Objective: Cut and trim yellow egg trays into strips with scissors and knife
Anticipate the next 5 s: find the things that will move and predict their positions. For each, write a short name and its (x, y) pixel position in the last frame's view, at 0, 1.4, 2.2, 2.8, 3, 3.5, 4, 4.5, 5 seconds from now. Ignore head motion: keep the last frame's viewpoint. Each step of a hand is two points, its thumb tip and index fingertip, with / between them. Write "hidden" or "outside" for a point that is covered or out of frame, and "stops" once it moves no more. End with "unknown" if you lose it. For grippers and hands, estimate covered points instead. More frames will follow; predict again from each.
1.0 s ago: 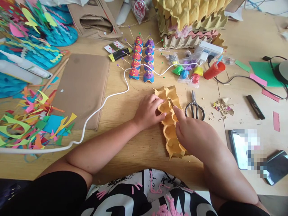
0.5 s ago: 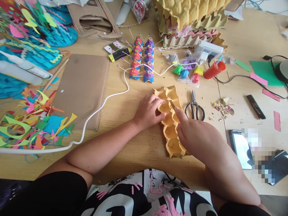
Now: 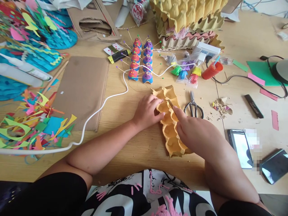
right hand: (181, 122)/(177, 107) (178, 121)/(174, 106) (177, 119)/(174, 105) (174, 119)/(173, 104) (174, 119)/(173, 104) (174, 118)/(173, 103) (176, 122)/(175, 106) (182, 126)/(177, 110) (179, 120)/(175, 105)

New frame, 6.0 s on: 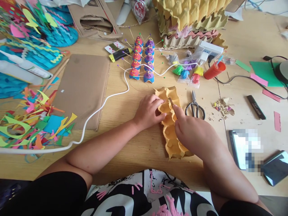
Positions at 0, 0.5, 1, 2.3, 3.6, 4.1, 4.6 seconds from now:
right hand: (178, 120)/(176, 105) (176, 118)/(175, 105) (177, 119)/(176, 105) (174, 114)/(174, 101) (183, 128)/(177, 111) (180, 123)/(178, 108) (179, 123)/(177, 107)

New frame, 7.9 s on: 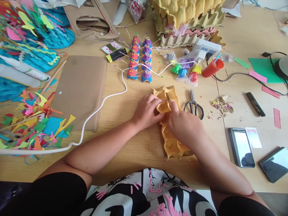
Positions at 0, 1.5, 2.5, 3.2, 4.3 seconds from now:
small craft knife: (168, 97) (171, 104) (170, 103) (170, 102) (171, 107)
right hand: (173, 115)/(173, 101) (178, 122)/(176, 106) (178, 122)/(175, 106) (176, 121)/(174, 105) (180, 125)/(177, 109)

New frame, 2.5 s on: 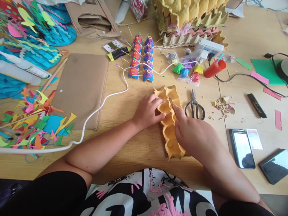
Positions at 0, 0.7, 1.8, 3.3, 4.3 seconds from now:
small craft knife: (172, 103) (171, 102) (173, 106) (171, 102) (170, 97)
right hand: (179, 122)/(177, 106) (177, 121)/(176, 105) (181, 125)/(178, 109) (178, 121)/(176, 105) (174, 113)/(173, 101)

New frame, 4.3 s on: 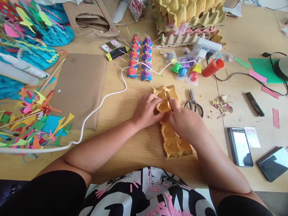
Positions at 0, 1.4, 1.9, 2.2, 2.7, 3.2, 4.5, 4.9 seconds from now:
small craft knife: (168, 96) (172, 106) (170, 103) (170, 104) (169, 101) (169, 101) (170, 103) (170, 100)
right hand: (173, 112)/(172, 100) (183, 124)/(177, 108) (179, 122)/(176, 106) (177, 123)/(175, 108) (176, 119)/(174, 105) (176, 118)/(174, 104) (177, 122)/(175, 107) (177, 118)/(175, 104)

